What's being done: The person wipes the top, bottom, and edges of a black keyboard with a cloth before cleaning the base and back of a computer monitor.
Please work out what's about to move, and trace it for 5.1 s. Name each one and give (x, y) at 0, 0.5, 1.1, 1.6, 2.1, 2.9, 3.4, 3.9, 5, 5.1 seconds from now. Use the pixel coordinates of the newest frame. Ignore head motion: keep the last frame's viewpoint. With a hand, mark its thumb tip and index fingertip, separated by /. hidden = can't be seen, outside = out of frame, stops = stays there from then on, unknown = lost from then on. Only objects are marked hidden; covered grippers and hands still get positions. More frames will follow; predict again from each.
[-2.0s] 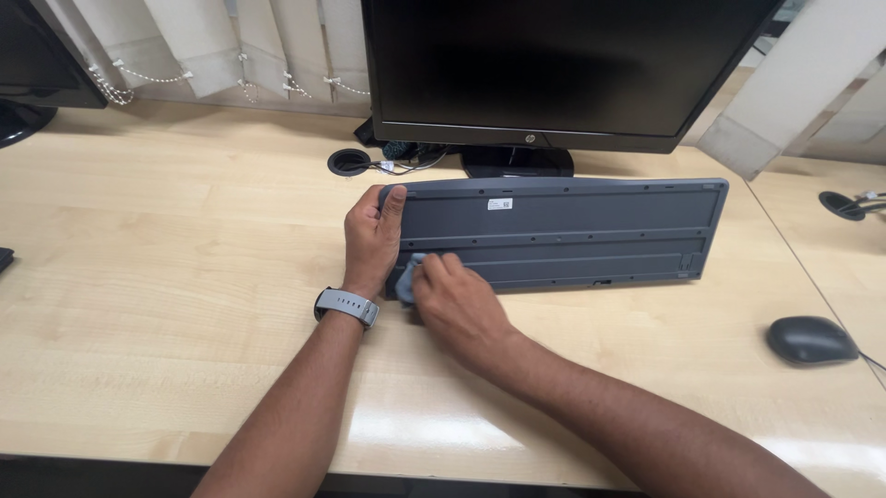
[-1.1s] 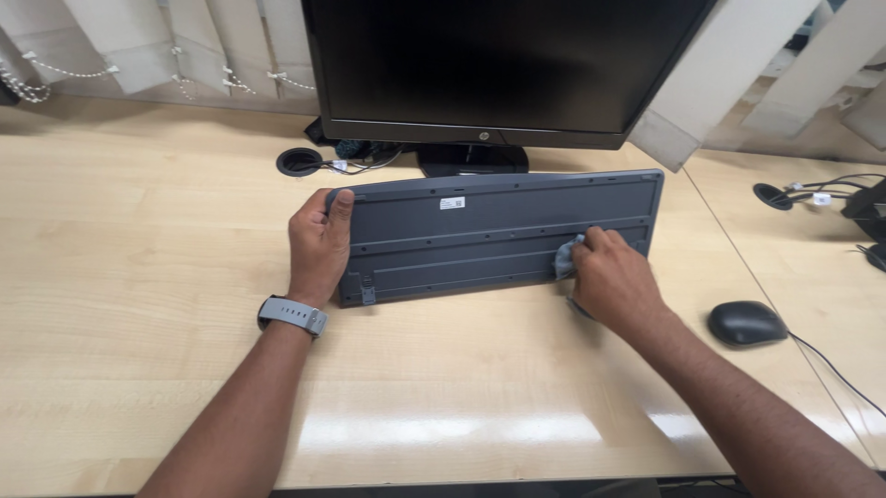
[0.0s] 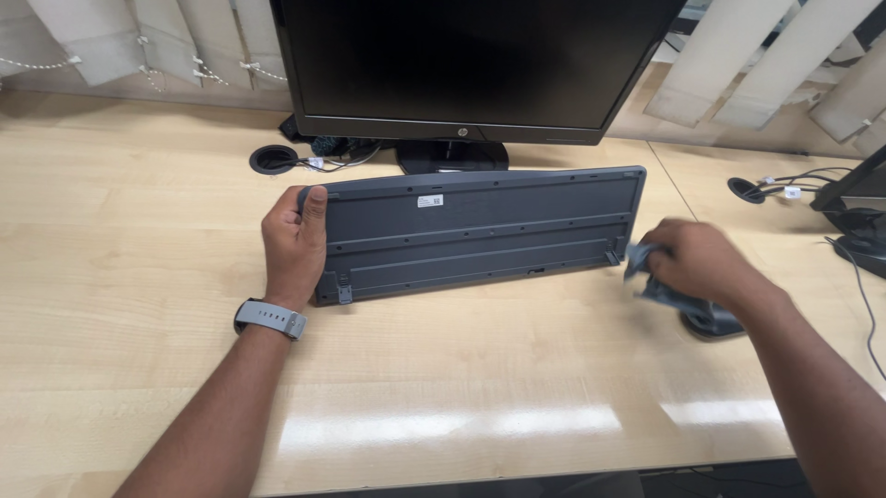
blue-grey cleaning cloth: (651, 274) (600, 262) (609, 275) (360, 294) (334, 296) (378, 285) (346, 296) (333, 290) (336, 255) (333, 238)
left hand: (323, 193)/(330, 214) (320, 190)/(328, 220) (318, 188)/(327, 216) (319, 187)/(328, 221) (318, 188)/(329, 223) (318, 189)/(329, 223) (315, 191)/(328, 228) (300, 190)/(320, 228) (284, 187)/(331, 203) (288, 188)/(333, 209)
right hand: (653, 257)/(643, 246) (606, 285)/(613, 244) (621, 298)/(622, 267) (374, 322)/(383, 259) (361, 309)/(343, 276) (371, 311)/(341, 275) (374, 312)/(352, 282) (357, 298)/(340, 279) (355, 263)/(350, 234) (350, 251)/(343, 220)

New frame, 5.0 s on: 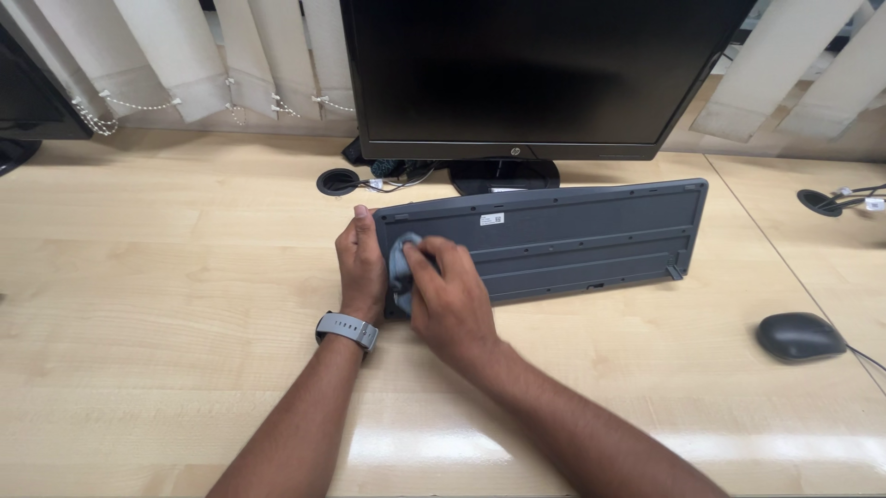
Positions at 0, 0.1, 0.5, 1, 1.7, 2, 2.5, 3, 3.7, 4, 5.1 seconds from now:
blue-grey cleaning cloth: (401, 268) (399, 252) (392, 273) (422, 266) (600, 235) (590, 236) (506, 254) (505, 256) (456, 271) (428, 271) (488, 317)
left hand: (356, 207)/(394, 220) (359, 208)/(395, 226) (365, 205)/(389, 236) (391, 213)/(403, 228) (401, 213)/(403, 230) (398, 212)/(401, 232) (399, 213)/(402, 233) (403, 217)/(402, 232) (398, 214)/(400, 233) (398, 210)/(399, 230) (390, 208)/(399, 231)
right hand: (418, 276)/(414, 248) (414, 264)/(408, 235) (411, 283)/(399, 265) (435, 282)/(431, 253) (618, 238)/(612, 223) (609, 235)/(603, 224) (524, 259)/(516, 245) (523, 260)/(515, 244) (474, 277)/(465, 257) (446, 281)/(438, 268) (496, 331)/(493, 313)

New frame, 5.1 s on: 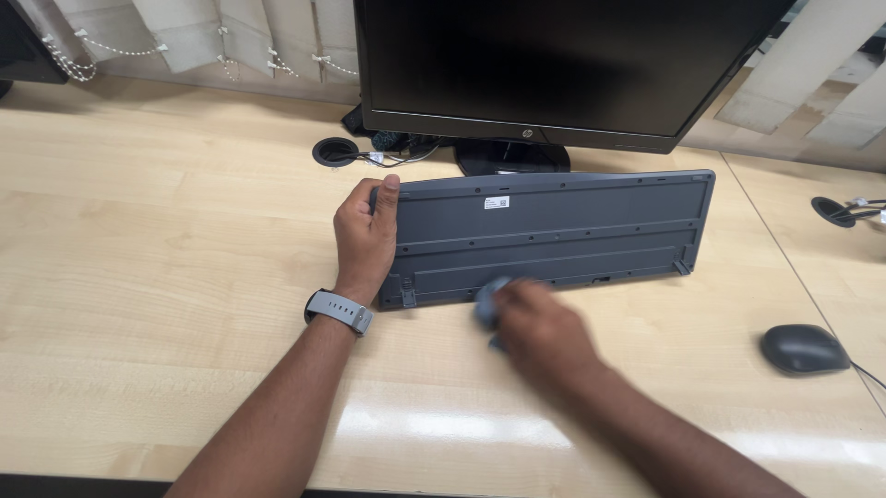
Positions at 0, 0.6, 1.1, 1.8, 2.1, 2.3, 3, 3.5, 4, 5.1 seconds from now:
black keyboard: (541, 237) (538, 237) (534, 240) (536, 239) (535, 240) (534, 241) (560, 267) (537, 302) (530, 284) (523, 283)
blue-grey cleaning cloth: (489, 304) (430, 253) (675, 313) (665, 264) (668, 273) (694, 270) (706, 307) (709, 296) (689, 278) (648, 279)
left hand: (395, 181)/(402, 206) (395, 178)/(402, 207) (391, 178)/(392, 213) (392, 181)/(397, 214) (392, 181)/(400, 211) (389, 181)/(399, 212) (400, 243)/(412, 232) (371, 335)/(374, 281) (384, 329)/(372, 258) (446, 339)/(410, 226)
right hand: (496, 320)/(494, 300) (445, 267)/(442, 247) (682, 305)/(689, 290) (678, 258)/(682, 245) (677, 273)/(684, 258) (707, 255)/(718, 240) (734, 280)/(724, 270) (723, 306)/(708, 297) (709, 257)/(702, 249) (673, 304)/(660, 278)

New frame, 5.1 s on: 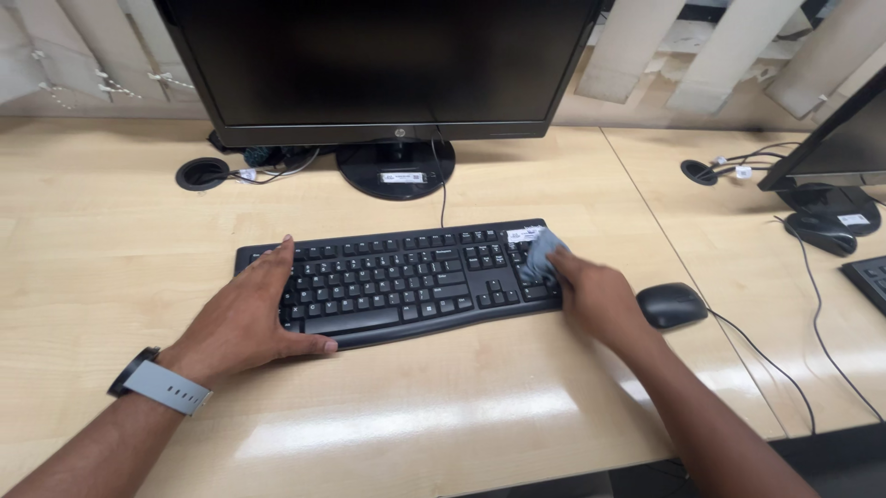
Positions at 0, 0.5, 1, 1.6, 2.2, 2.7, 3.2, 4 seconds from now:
blue-grey cleaning cloth: (540, 257) (490, 247) (355, 263) (354, 292) (418, 300) (398, 174) (411, 171) (433, 168)
left hand: (336, 352)/(288, 239) (299, 359)/(234, 247) (300, 363)/(237, 260) (303, 362)/(237, 258) (301, 361)/(238, 258) (355, 231)/(326, 193) (357, 171)/(345, 174) (361, 171)/(344, 151)
right hand: (564, 278)/(550, 255) (489, 258)/(476, 232) (372, 289)/(329, 265) (364, 326)/(321, 302) (426, 329)/(396, 303) (408, 197)/(400, 170) (418, 157)/(436, 169) (419, 189)/(422, 162)

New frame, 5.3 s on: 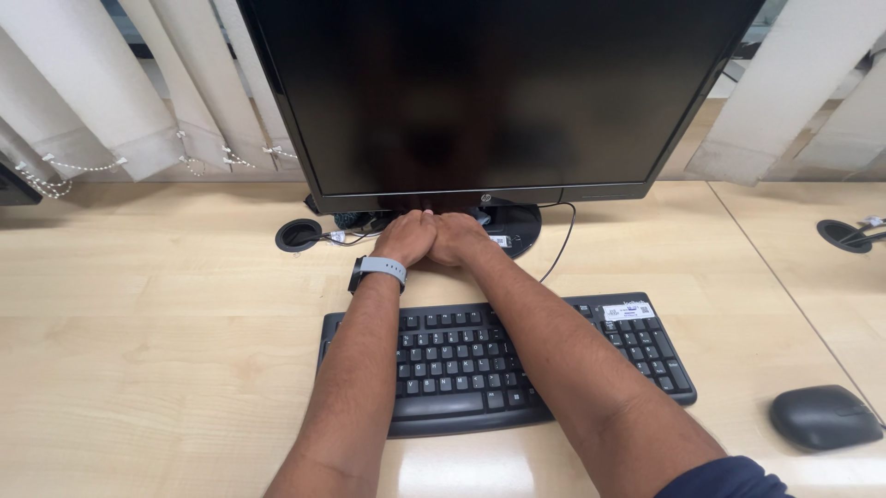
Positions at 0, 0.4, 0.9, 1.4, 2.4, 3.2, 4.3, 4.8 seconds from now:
blue-grey cleaning cloth: (480, 217) (494, 229) (503, 236) (512, 244) (518, 222) hidden (487, 240) (504, 239)
left hand: (426, 211)/(425, 224) (428, 218)/(426, 225) (448, 224)/(443, 231) (454, 228)/(449, 225) (442, 230)/(428, 219) (442, 232)/(429, 222) (431, 221)/(429, 224) (428, 214)/(431, 224)
right hand: (417, 234)/(427, 240) (441, 232)/(440, 219) (457, 231)/(456, 227) (456, 224)/(490, 205) (500, 231)/(503, 222) (503, 210)/(512, 208) (478, 261)/(473, 227) (436, 238)/(441, 226)

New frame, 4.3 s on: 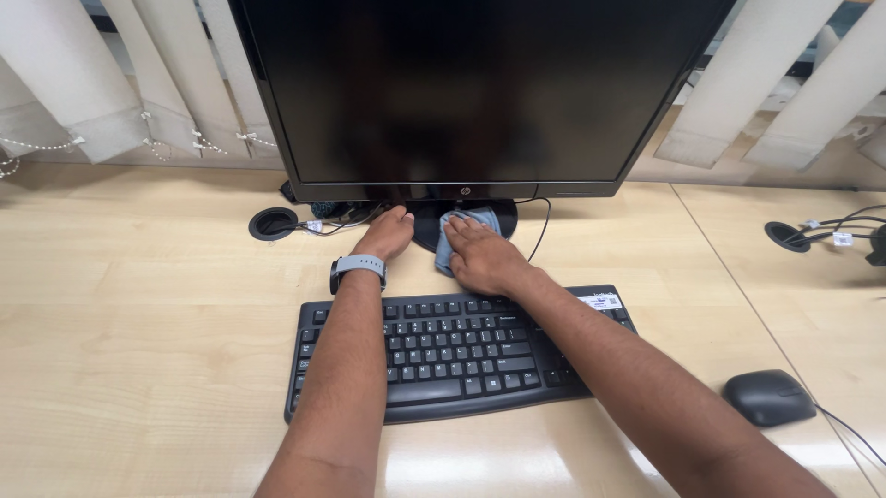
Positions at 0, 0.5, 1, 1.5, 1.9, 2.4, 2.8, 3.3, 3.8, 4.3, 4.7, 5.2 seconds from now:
blue-grey cleaning cloth: (465, 234) (481, 233) hidden hidden hidden (437, 229) (480, 217) (501, 214) (498, 223) (493, 238) (451, 237) (443, 232)
right hand: (456, 254)/(451, 221) (415, 230)/(420, 219) (398, 230)/(414, 237) (400, 224)/(412, 235) (400, 228)/(414, 239) (438, 241)/(431, 211) (470, 226)/(480, 208) (484, 222)/(498, 218) (487, 231)/(508, 215) (481, 247)/(493, 224) (442, 249)/(448, 224) (434, 251)/(435, 226)

